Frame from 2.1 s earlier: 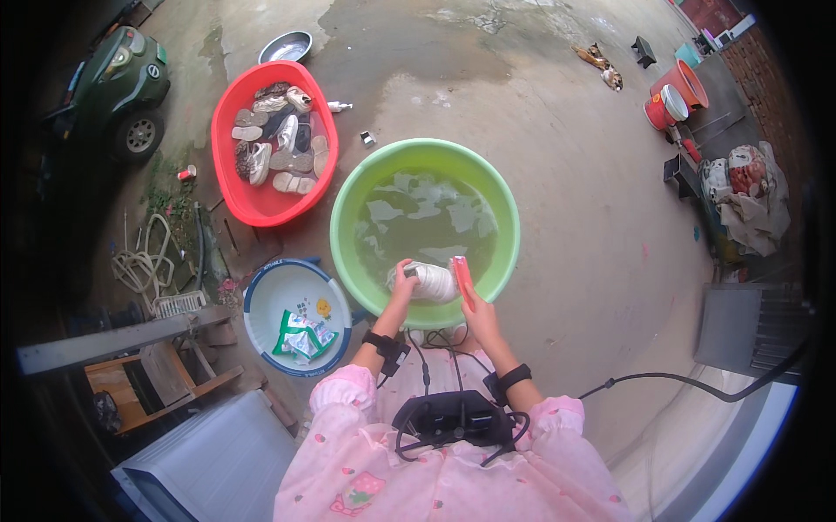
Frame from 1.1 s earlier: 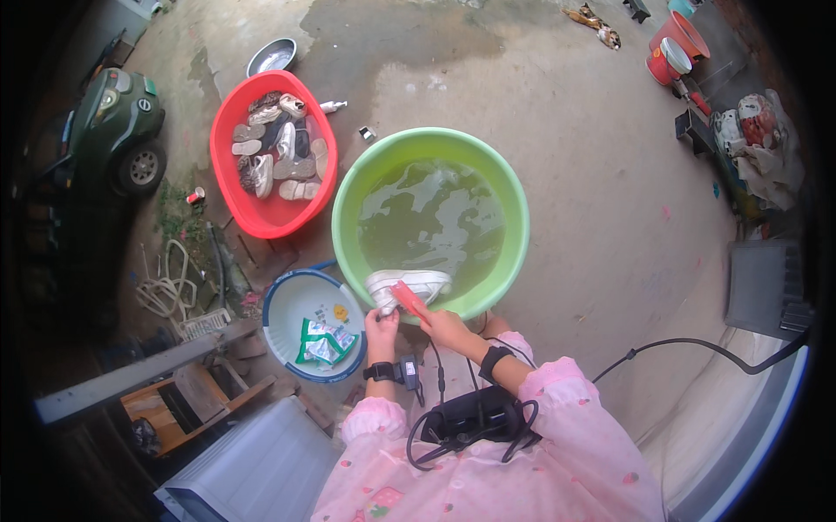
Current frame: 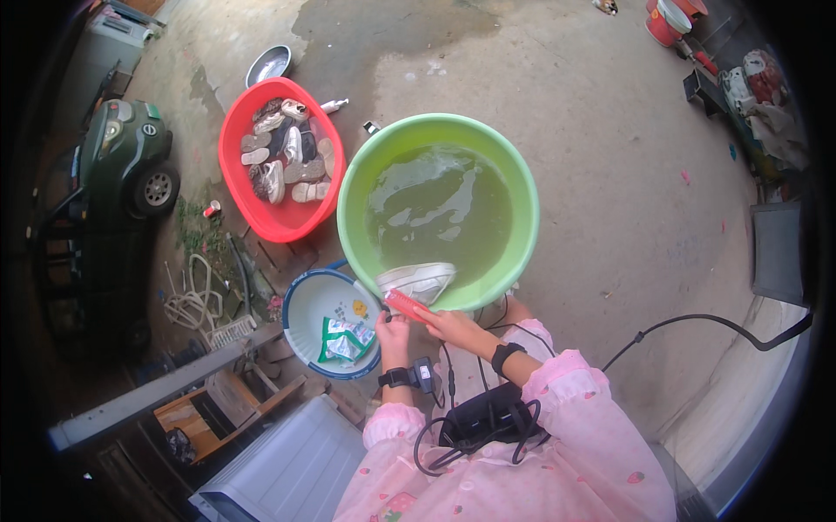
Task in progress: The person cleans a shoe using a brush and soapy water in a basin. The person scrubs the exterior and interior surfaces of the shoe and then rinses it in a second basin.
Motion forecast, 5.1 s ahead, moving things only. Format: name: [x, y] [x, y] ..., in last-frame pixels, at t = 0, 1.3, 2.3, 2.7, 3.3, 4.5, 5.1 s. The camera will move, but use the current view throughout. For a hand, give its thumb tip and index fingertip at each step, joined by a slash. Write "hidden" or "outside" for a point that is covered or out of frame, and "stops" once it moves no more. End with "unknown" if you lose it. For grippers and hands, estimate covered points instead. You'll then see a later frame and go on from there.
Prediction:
white sneaker: [415, 282] [409, 279] [418, 279] [406, 285] [424, 270] [435, 260] [433, 275]
red scrub brush: [406, 305] [418, 273] [391, 277] [428, 255] [342, 356] [354, 353] [346, 273]
left hand: [382, 309]/[389, 300] [389, 302]/[390, 293] [397, 312]/[390, 301] [389, 300]/[390, 295] [415, 297]/[406, 299] [423, 283]/[420, 281] [408, 293]/[400, 290]
right hand: [433, 325]/[420, 303] [417, 289]/[420, 271] [405, 298]/[409, 276] [437, 277]/[438, 248] [360, 354]/[352, 356] [363, 355]/[359, 350] [379, 276]/[362, 266]

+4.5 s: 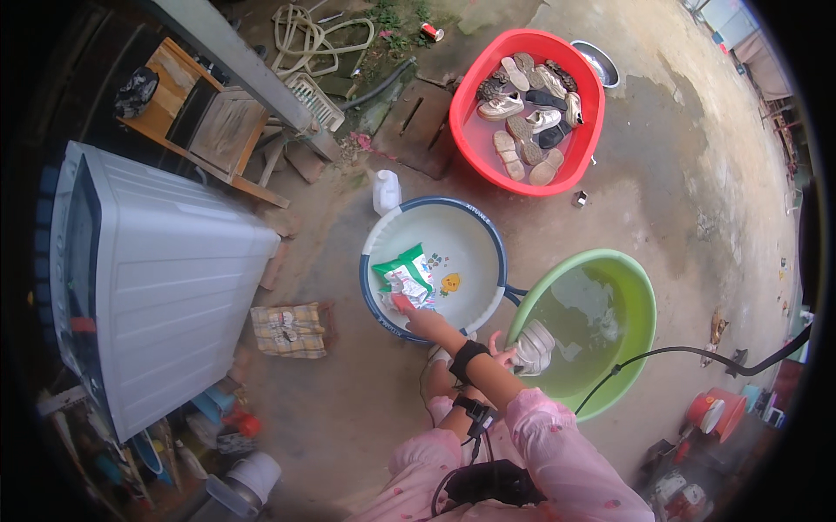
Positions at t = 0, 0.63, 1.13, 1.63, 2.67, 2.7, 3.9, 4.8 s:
white sneaker: [533, 347] [518, 350] [507, 338] [509, 332] stops
red scrub brush: [404, 305] [561, 318] [534, 360] [526, 354] [528, 348] [526, 343] [528, 351] [532, 328]
left hand: [509, 346]/[499, 334] [496, 338]/[488, 322] [489, 327]/[482, 315] [486, 322]/[487, 317] [490, 324]/[494, 320] [491, 325]/[496, 320] [489, 325]/[491, 319] [484, 325]/[487, 322]
right hand: [411, 319]/[408, 309] [574, 357]/[565, 327] [521, 381]/[532, 361] [511, 373]/[529, 358] [504, 360]/[525, 353] [501, 358]/[523, 349] [511, 365]/[531, 358] [508, 354]/[533, 340]

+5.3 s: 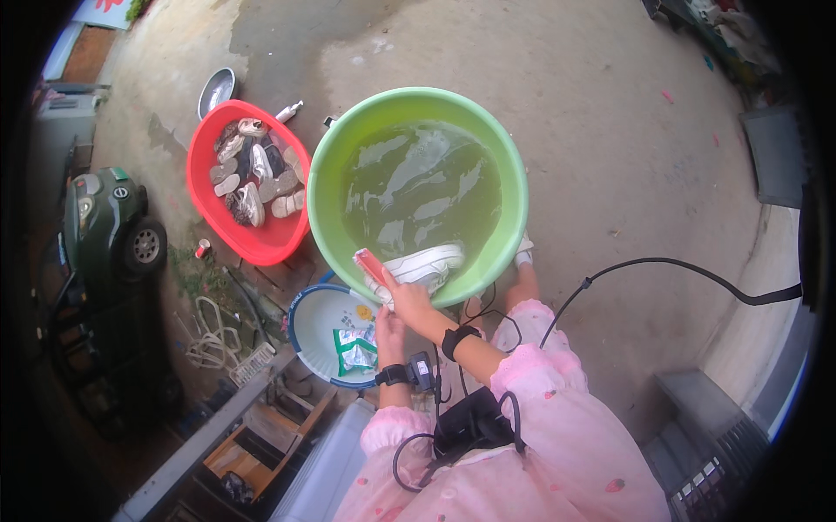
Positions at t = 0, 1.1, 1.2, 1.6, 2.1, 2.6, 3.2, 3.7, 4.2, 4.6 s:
white sneaker: [415, 270] [423, 265] [422, 267] [419, 264] [445, 253] [446, 259] [444, 235] [438, 243] [433, 247] [433, 218]
red scrub brush: [372, 269] [390, 266] [418, 262] [471, 241] [484, 234] [494, 216] [529, 195] [543, 188] [542, 194] [517, 192]
left hand: [389, 308]/[391, 300] [396, 296]/[397, 289] [398, 293]/[399, 286] [399, 283]/[382, 283] [458, 258]/[434, 236] [446, 271]/[427, 269] [456, 235]/[457, 235] [445, 250]/[451, 244] [426, 259]/[435, 252] [435, 231]/[432, 234]
right hand: [394, 299]/[386, 264] [412, 298]/[408, 264] [435, 291]/[433, 262] [481, 262]/[483, 235] [507, 253]/[494, 228] [524, 225]/[503, 205] [552, 213]/[534, 189] [562, 208]/[548, 180] [562, 216]/[548, 185] [542, 213]/[527, 183]

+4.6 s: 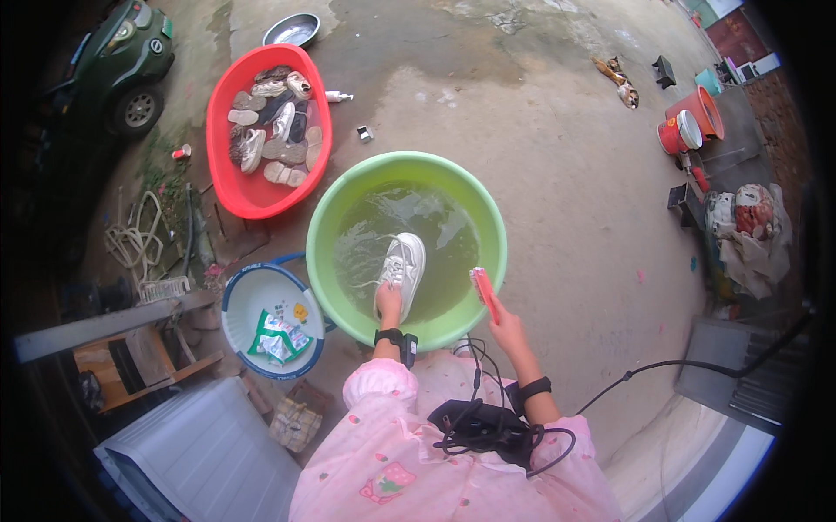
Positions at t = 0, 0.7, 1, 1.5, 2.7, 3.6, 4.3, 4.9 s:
white sneaker: [401, 271] [411, 307] [411, 307] [410, 307] [408, 305] [384, 314] stops
red scrub brush: [485, 292] [439, 315] [422, 320] [421, 319] [434, 317] [407, 323] [386, 319] [401, 316]
left hand: [397, 282]/[393, 283] [420, 316]/[410, 319] [422, 321]/[411, 325] [426, 324]/[416, 323] [424, 316]/[412, 321] [396, 333]/[388, 331] stops
right hand: [494, 318]/[496, 291] [451, 336]/[448, 312] [437, 342]/[428, 322] [436, 337]/[429, 317] [451, 334]/[445, 316] [416, 338]/[410, 317] [397, 342]/[396, 318] [407, 340]/[410, 313]

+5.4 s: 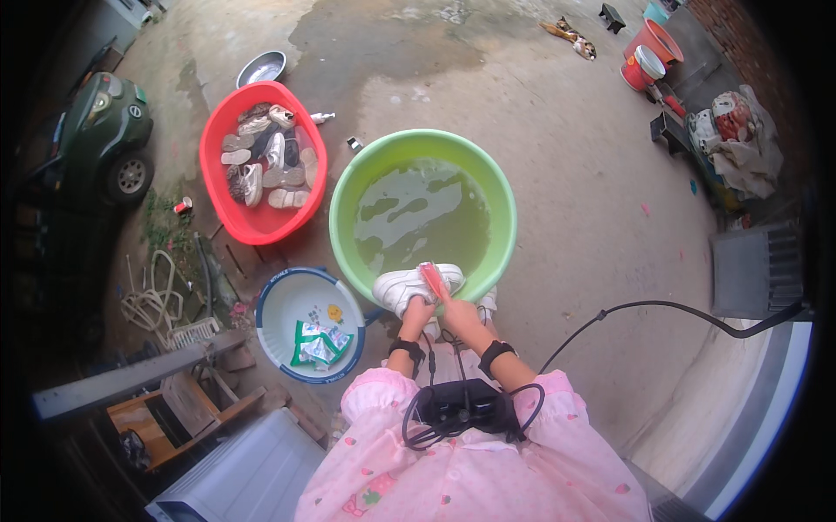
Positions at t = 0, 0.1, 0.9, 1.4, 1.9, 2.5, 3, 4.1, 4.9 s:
red scrub brush: [435, 282] [421, 282] [435, 277] [422, 282] [429, 280] [414, 278] [409, 276] [427, 287] [425, 296]
right hand: [446, 307]/[440, 280] [442, 308]/[436, 283] [444, 304]/[439, 277] [446, 305]/[436, 281] [447, 297]/[438, 273] [429, 297]/[418, 271] [428, 302]/[418, 275] [452, 308]/[443, 283] [455, 318]/[438, 294]

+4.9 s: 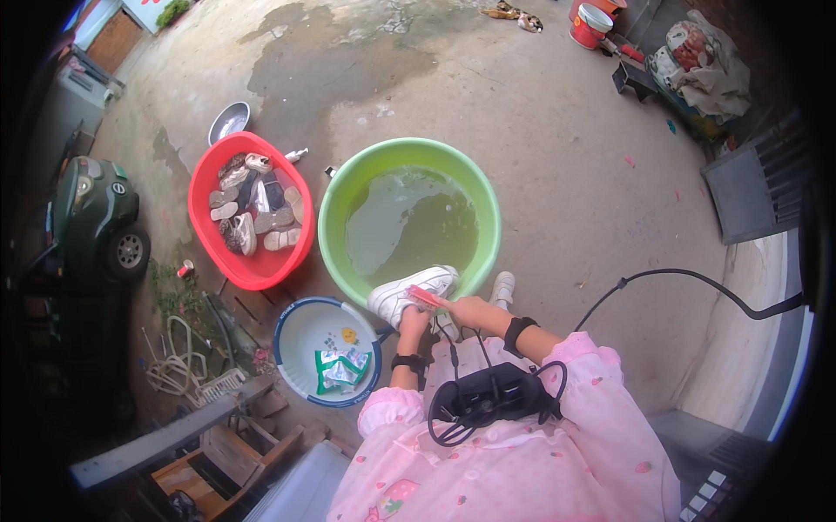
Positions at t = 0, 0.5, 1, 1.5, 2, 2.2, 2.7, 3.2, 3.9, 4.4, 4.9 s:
white sneaker: [411, 292] [409, 291] [411, 292] [410, 292] [409, 290] [409, 289] [410, 296] [408, 300] [418, 283] [432, 277] [434, 275]
red scrub brush: [426, 298] [439, 296] [412, 289] [436, 296] [437, 293] [439, 285] [484, 260] [437, 293] [349, 365] [353, 377] [357, 375]
left hand: [427, 309]/[422, 312] [429, 308]/[424, 313] [429, 307]/[424, 312] [430, 304]/[424, 310] [426, 305]/[420, 309] [420, 298]/[412, 305] [414, 311]/[406, 318] [428, 314]/[422, 319] [441, 324]/[438, 322] [459, 324]/[458, 321] [464, 316]/[462, 313]
right hand: [460, 312]/[438, 293] [470, 312]/[447, 292] [443, 302]/[428, 282] [466, 314]/[446, 290] [463, 312]/[446, 287] [471, 306]/[450, 277] [505, 282]/[493, 256] [471, 306]/[451, 285] [368, 363]/[361, 363] [370, 379]/[363, 375] [370, 374]/[361, 370]

